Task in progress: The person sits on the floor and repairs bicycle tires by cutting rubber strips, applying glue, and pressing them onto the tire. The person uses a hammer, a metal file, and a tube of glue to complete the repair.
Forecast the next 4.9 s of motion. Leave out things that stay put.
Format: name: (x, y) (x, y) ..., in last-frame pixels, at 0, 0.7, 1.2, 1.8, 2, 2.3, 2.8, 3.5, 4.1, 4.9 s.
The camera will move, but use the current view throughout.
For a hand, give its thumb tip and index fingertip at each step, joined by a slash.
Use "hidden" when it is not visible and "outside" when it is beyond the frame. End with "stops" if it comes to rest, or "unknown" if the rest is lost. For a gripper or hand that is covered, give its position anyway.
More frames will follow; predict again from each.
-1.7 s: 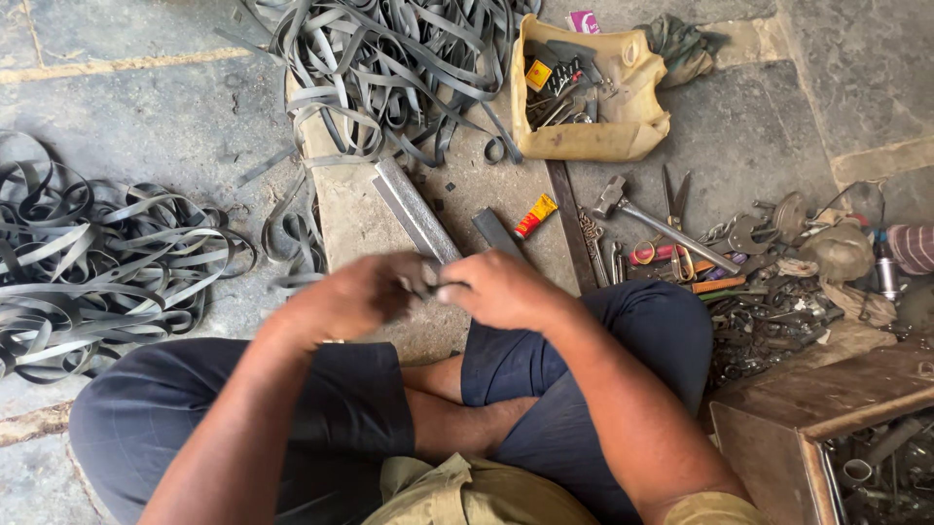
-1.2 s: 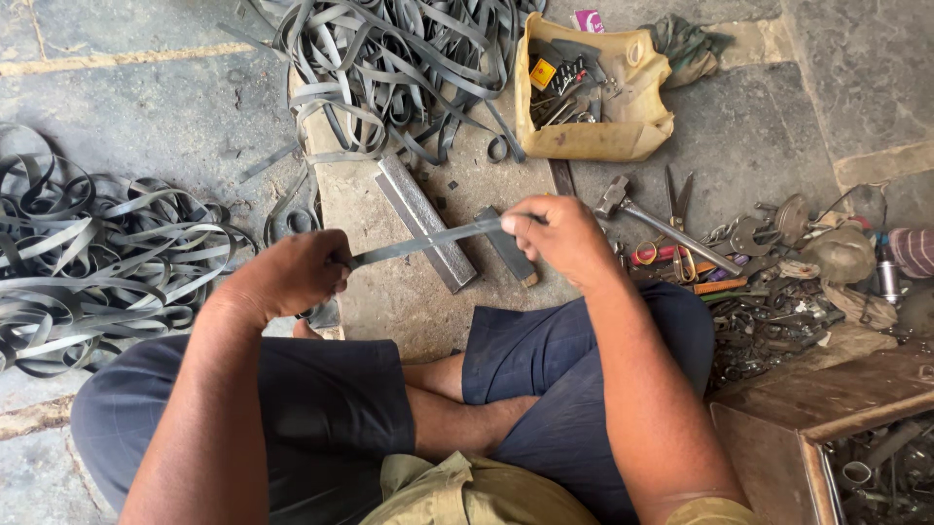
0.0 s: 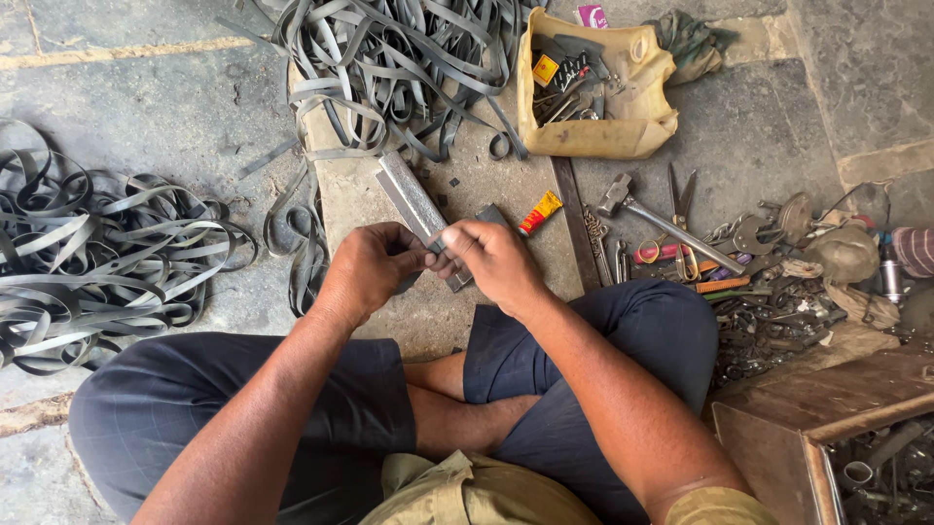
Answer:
grey rubber strip: (429, 252) (433, 249) (433, 250) (437, 249) (436, 253) (434, 263) (453, 251) (439, 252) (418, 243) (437, 240)
left hand: (428, 258)/(416, 260) (427, 255)/(422, 259) (431, 256)/(424, 259) (431, 259)/(423, 264) (435, 262)/(427, 267) (414, 215)/(422, 201) (447, 253)/(458, 272) (438, 258)/(445, 274) (408, 251)/(413, 268) (426, 248)/(425, 262)
right hand: (448, 233)/(433, 246) (451, 236)/(435, 248) (452, 236)/(437, 250) (456, 229)/(435, 244) (441, 248)/(435, 253) (441, 260)/(442, 254) (460, 234)/(457, 240) (442, 246)/(447, 248) (560, 201)/(563, 191) (676, 249)/(718, 224)

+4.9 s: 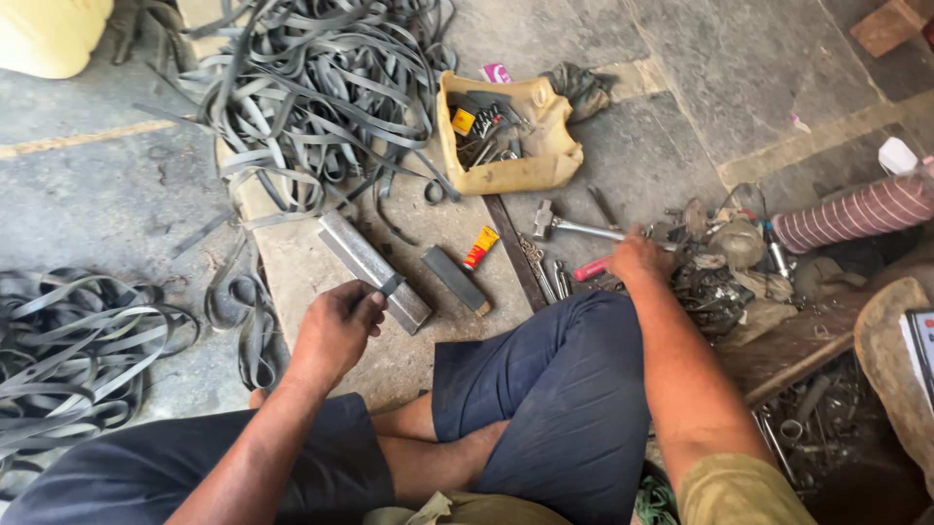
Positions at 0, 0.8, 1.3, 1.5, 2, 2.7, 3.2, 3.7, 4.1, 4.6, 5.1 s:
grey rubber strip: (388, 287) (373, 268) (366, 268) (371, 264) (375, 274) (366, 268) (382, 278) (392, 273) (398, 281) (381, 294) (384, 297)
brass-handled scissors: (616, 230) (806, 182) (417, 298) (417, 293) (416, 305) (446, 297) (620, 228) (612, 233) stops
left hand: (379, 296)/(379, 310) (359, 279)/(372, 285) (352, 281)/(365, 294) (357, 277)/(366, 291) (361, 284)/(359, 304) (354, 279)/(365, 286) (370, 288)/(377, 300) (380, 284)/(388, 295) (387, 289)/(390, 301) (372, 296)/(380, 282) (382, 294)/(394, 302)
right hand: (608, 261)/(637, 234) (763, 237)/(793, 233) (439, 357)/(428, 335) (431, 360)/(421, 337) (421, 368)/(423, 345) (440, 334)/(448, 326) (588, 247)/(614, 263) (455, 255)/(449, 250) (420, 263)/(401, 274) (388, 292)/(388, 289) (391, 292)/(392, 288)

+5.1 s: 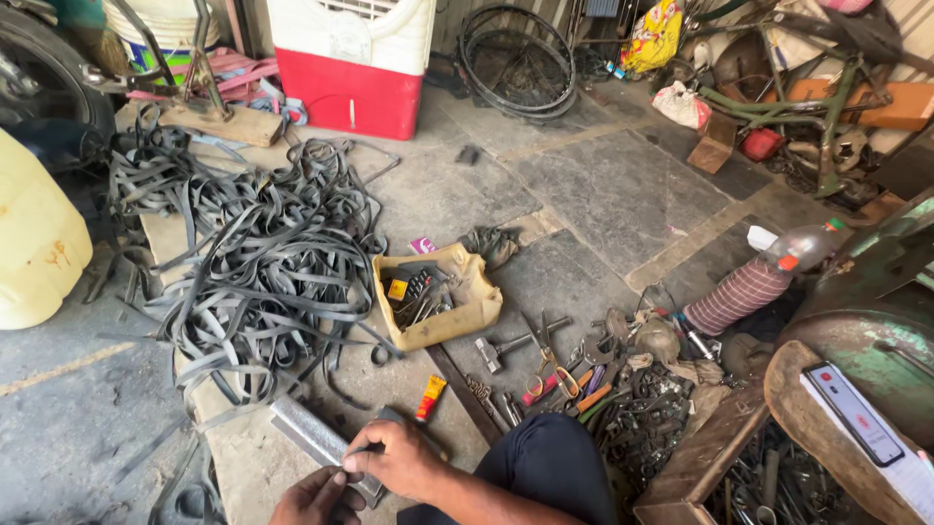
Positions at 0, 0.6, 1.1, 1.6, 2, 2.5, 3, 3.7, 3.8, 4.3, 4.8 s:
grey rubber strip: (346, 471) (356, 479) (356, 472) (357, 461) (342, 453) (341, 442) (373, 469) (353, 467) (363, 475) (364, 479) (370, 481)
dark grey sanding block: (401, 421) (401, 421) (401, 421) (399, 422) (397, 423) (380, 428) (387, 405) (365, 488) (369, 464) (376, 446) (382, 416)
left hand: (346, 468)/(360, 474) (351, 485)/(360, 489) (353, 481)/(358, 479) (352, 471)/(357, 467) (336, 470)/(341, 462) (338, 462)/(342, 443) (369, 477)/(378, 455) (356, 476)/(365, 457) (366, 479)/(376, 461) (371, 480)/(383, 459) (374, 482)/(387, 457)
right hand: (349, 463)/(351, 458) (356, 467)/(361, 462) (358, 461)/(362, 459) (368, 437)/(368, 439) (412, 439)/(425, 409) (384, 424)/(396, 393) (397, 381)/(415, 342) (390, 459)/(405, 404) (385, 446)/(400, 394) (389, 425)/(404, 380) (392, 395)/(411, 352)

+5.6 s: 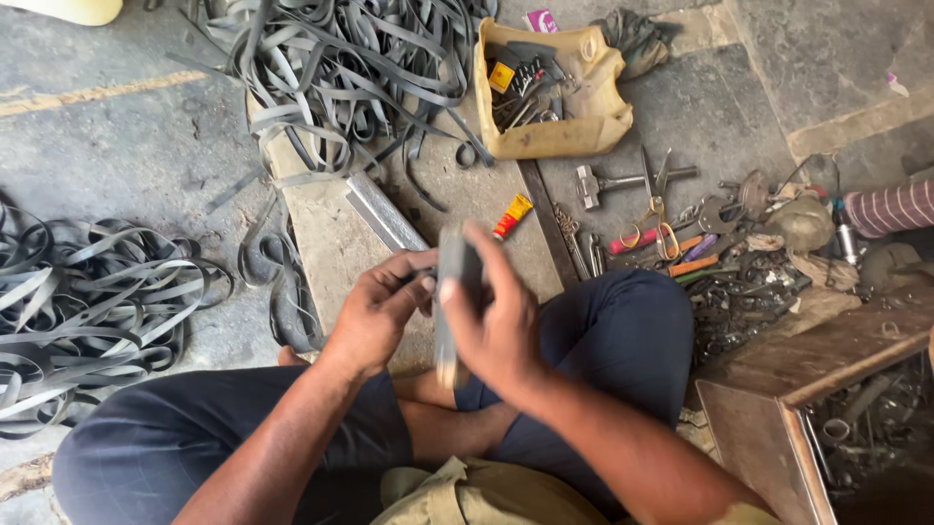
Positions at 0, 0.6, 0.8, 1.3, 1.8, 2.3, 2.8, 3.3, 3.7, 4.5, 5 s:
grey rubber strip: (428, 276) (443, 278) (431, 258) (433, 259) (430, 271) (407, 239) (432, 252) (435, 256) (433, 263) (419, 260) (422, 272)
dark grey sanding block: (454, 303) (483, 230) (481, 278) (468, 302) (457, 314) (488, 233) (476, 249) (475, 241) (463, 245) (447, 292) (450, 312)
left hand: (434, 283)/(450, 261) (444, 282)/(458, 268) (424, 275)/(438, 259) (426, 278)/(441, 256) (430, 282)/(445, 258) (403, 258)/(411, 226) (421, 271)/(429, 254) (427, 275)/(433, 261) (426, 275)/(431, 271) (416, 273)/(428, 253) (425, 282)/(438, 263)
right hand: (465, 272)/(487, 219) (489, 211)/(518, 168) (479, 246)/(511, 196) (473, 262)/(502, 206) (462, 273)/(485, 216) (506, 222)/(487, 200) (454, 251)/(461, 209) (449, 249)/(463, 213) (442, 261)/(455, 220) (443, 279)/(477, 209) (452, 276)/(483, 213)

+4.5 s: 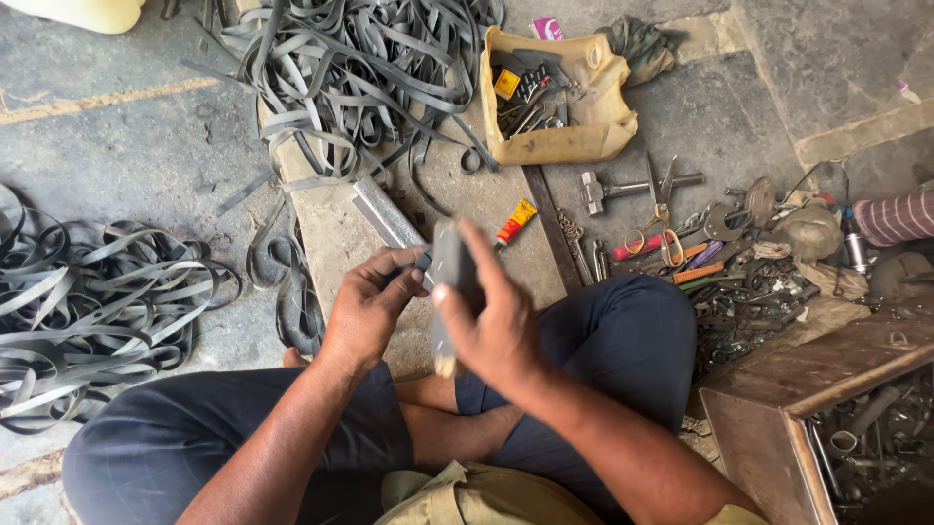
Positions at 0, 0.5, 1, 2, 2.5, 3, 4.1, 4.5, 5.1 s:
grey rubber strip: (423, 264) (426, 276) (429, 283) (444, 282) (449, 286) (454, 288) (432, 266) (435, 268) (423, 286)
dark grey sanding block: (450, 296) (452, 316) (457, 317) (475, 260) (489, 232) (496, 223) (478, 286) (498, 241) (456, 324)
left hand: (420, 277)/(432, 257) (429, 286)/(441, 267) (433, 296)/(450, 274) (442, 291)/(460, 271) (448, 293)/(461, 280) (447, 297)/(462, 280) (427, 284)/(443, 267) (431, 291)/(444, 269) (430, 294)/(447, 274)
right hand: (446, 283)/(480, 214) (454, 280)/(485, 218) (459, 287)/(487, 226) (477, 240)/(507, 191) (489, 217)/(524, 172) (497, 209)/(532, 163) (480, 266)/(514, 213) (492, 240)/(527, 191) (455, 299)/(480, 237)

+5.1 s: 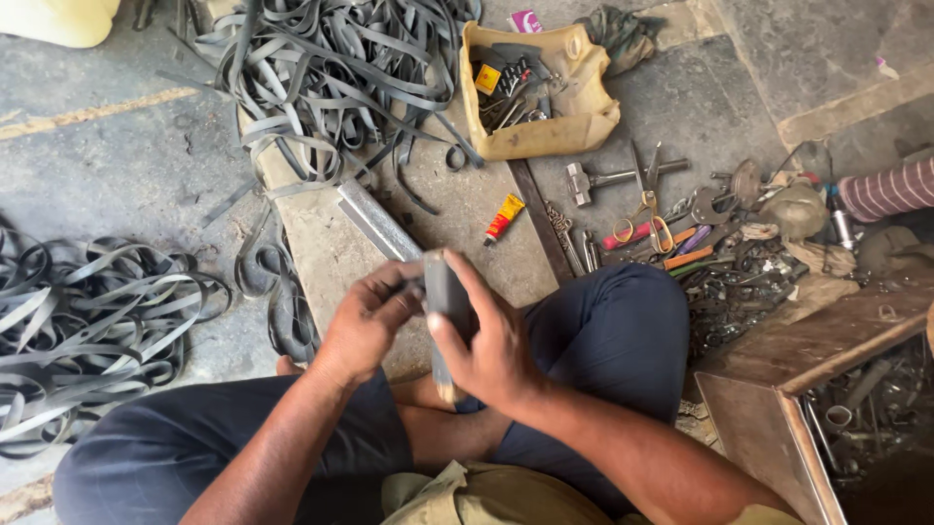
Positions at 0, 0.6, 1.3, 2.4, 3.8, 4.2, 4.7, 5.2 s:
grey rubber strip: (414, 286) (401, 256) (416, 261) (390, 253) (362, 204) (369, 207) (394, 224) (383, 224)
dark grey sanding block: (448, 322) (451, 231) (449, 249) (449, 249) (445, 237) (486, 192) (496, 206) (496, 206)
yellow and red glue tube: (504, 217) (504, 217) (504, 217) hidden (379, 223) (388, 229) (401, 240) (396, 240)
left hand: (422, 294)/(437, 272) (396, 272)/(399, 265) (408, 276)/(410, 271) (381, 265)/(386, 275) (359, 220)/(366, 225) (367, 223)/(372, 227) (390, 237)/(395, 244) (382, 237)/(385, 244)
right hand: (446, 297)/(468, 234) (449, 249)/(453, 195) (461, 224)/(453, 221) (477, 217)/(472, 214) (449, 261)/(464, 232) (481, 211)/(497, 178) (409, 235)/(404, 212) (408, 236)/(407, 212)

